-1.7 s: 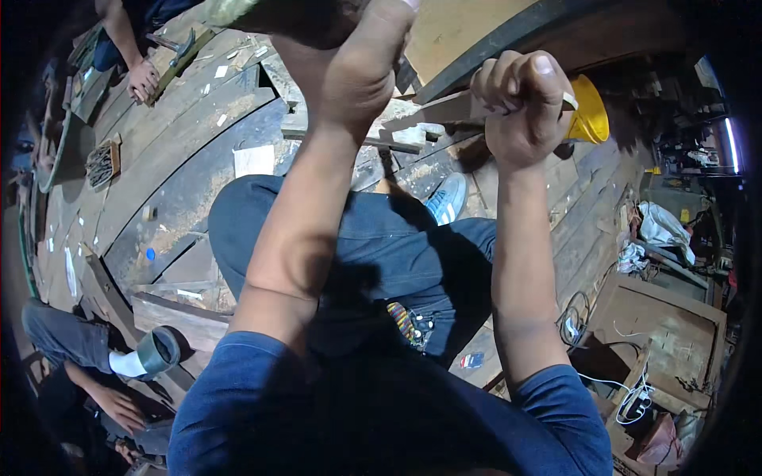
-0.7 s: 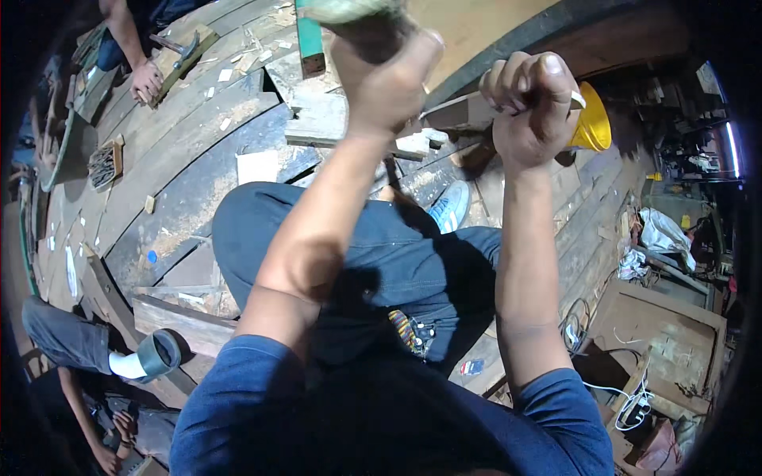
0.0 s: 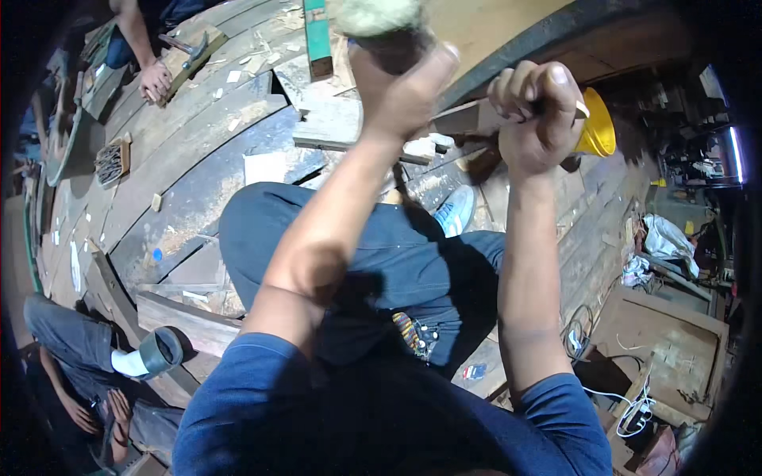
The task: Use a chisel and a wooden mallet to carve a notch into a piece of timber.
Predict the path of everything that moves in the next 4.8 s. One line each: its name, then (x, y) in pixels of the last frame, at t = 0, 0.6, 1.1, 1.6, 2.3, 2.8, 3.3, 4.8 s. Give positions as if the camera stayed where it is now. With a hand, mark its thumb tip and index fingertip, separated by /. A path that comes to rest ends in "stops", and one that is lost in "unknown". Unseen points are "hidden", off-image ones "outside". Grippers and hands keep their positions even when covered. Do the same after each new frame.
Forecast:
large wooden-handled chisel: (391, 48) (398, 53) (374, 45) (367, 68) (205, 105) (231, 99) (238, 87) (96, 270)
notched wooden strip: (479, 117) (468, 116) (481, 118) (491, 98) (510, 112) (504, 183) (505, 179) (492, 125)
left hand: (451, 58)/(439, 57) (453, 53)/(436, 54) (419, 47)/(413, 50) (365, 14)/(364, 18) (235, 87)/(223, 91) (260, 95)/(249, 103) (269, 88)/(260, 95) unknown
right hand: (559, 69)/(532, 95) (545, 63)/(519, 90) (556, 75)/(530, 100) (558, 34)/(538, 57) (567, 51)/(545, 69) (575, 209)/(556, 195) (565, 185)/(546, 179) (543, 66)/(534, 81)

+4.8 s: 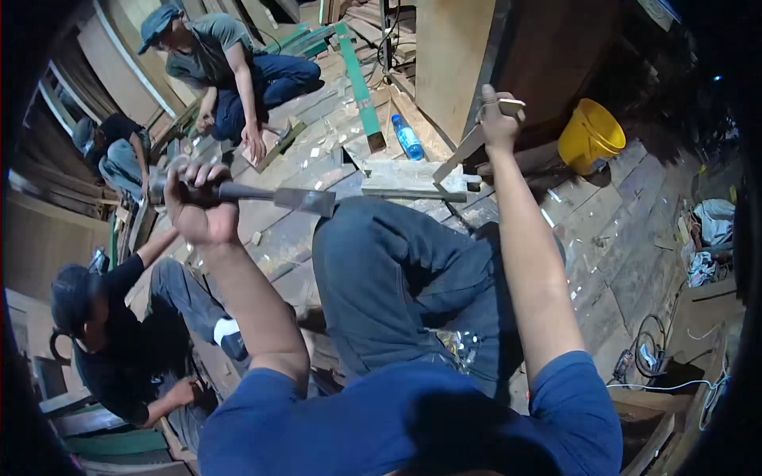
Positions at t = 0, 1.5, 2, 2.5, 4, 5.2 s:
large wooden-handled chisel: (244, 192) hidden hidden hidden (366, 130) (375, 123)
notched wooden strip: (474, 142) (459, 142) (457, 154) (469, 141) (454, 139) (453, 137)
right hand: (486, 89)/(489, 102) (462, 79)/(473, 92) (467, 87)/(473, 102) (465, 98)/(466, 107) (492, 99)/(485, 123) (487, 102)/(479, 127)

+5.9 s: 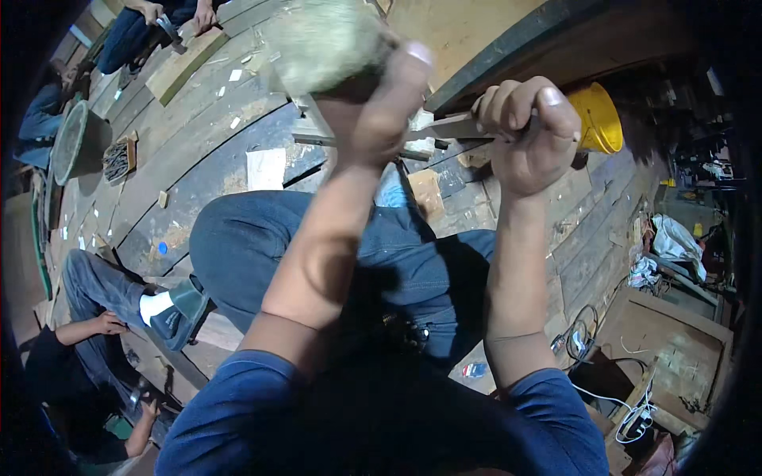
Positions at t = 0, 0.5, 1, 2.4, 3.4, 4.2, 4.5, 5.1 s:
large wooden-handled chisel: (348, 74) (399, 72) (333, 68) (337, 69) (420, 92) (392, 78) (419, 100) (328, 89)
notched wooden strip: (467, 126) (488, 129) (477, 131) (475, 129) (472, 130) (467, 130) (472, 125) (492, 100)
left hand: (434, 73)/(415, 54) (450, 70)/(425, 54) (421, 63)/(406, 46) (415, 59)/(404, 53) (458, 81)/(446, 74) (441, 71)/(425, 62) (461, 100)/(442, 75) (295, 51)/(293, 58)
right hand: (552, 93)/(516, 124) (574, 108)/(543, 132) (569, 110)/(536, 133) (573, 110)/(541, 135) (537, 94)/(503, 123) (545, 105)/(508, 134) (547, 99)/(515, 130) (553, 43)/(531, 74)

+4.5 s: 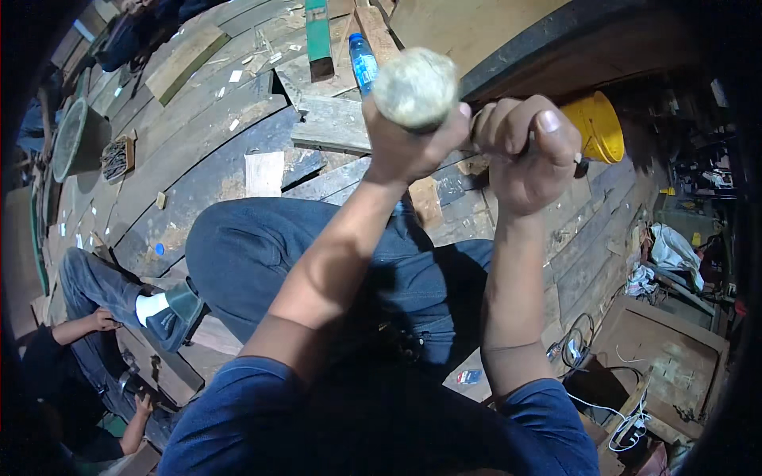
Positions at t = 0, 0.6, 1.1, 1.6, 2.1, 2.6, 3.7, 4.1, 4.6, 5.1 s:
large wooden-handled chisel: (419, 107) (325, 91) (226, 23) (217, 72) (219, 71) (221, 70) (226, 70) (339, 35) (394, 40) (386, 44)
notched wooden strip: (474, 137) (496, 109) (466, 55) (442, 47) (436, 47) (445, 45) (460, 61) (467, 70) (475, 82) (483, 87)
left hand: (463, 109)/(444, 81) (291, 51)/(290, 58) outside (172, 23)/(177, 24) (191, 17)/(186, 26) (192, 16)/(190, 24) (201, 14)/(196, 23) outside (407, 3)/(404, 5) (421, 34)/(415, 36)
right hand: (555, 113)/(519, 143) (562, 52)/(537, 84) outside outside outside outside unknown

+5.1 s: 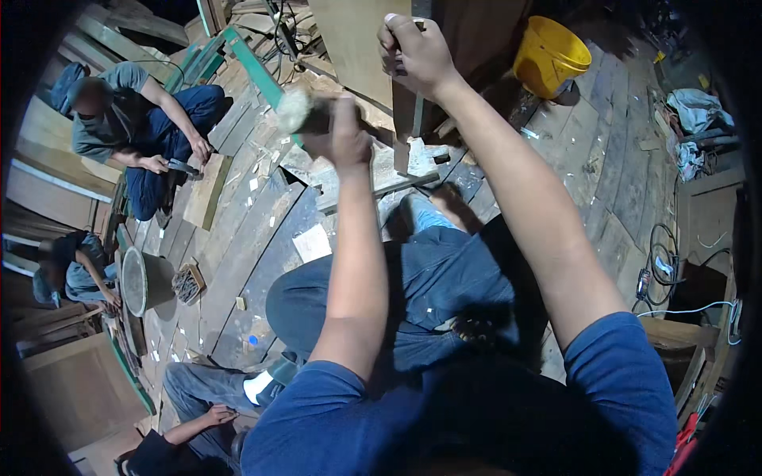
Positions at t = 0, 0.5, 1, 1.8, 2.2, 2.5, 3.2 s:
large wooden-handled chisel: (327, 121) (343, 126) (330, 137) (220, 160) (216, 175) (222, 176) (217, 157)
notched wooden strip: (404, 105) (414, 106) (414, 101) (420, 133) (403, 144) (416, 147) (456, 147)
left hand: (343, 99)/(341, 103) (349, 102)/(338, 105) (282, 119)/(285, 126) (156, 196)/(177, 177) (150, 228)/(174, 185) (150, 207)/(176, 173) (134, 194)/(164, 158)
right hand: (386, 17)/(387, 47) (406, 25)/(407, 54) (409, 20)/(414, 49) (438, 58)/(441, 90) (415, 72)/(418, 106) (441, 83)/(439, 118) (497, 115)/(486, 144)

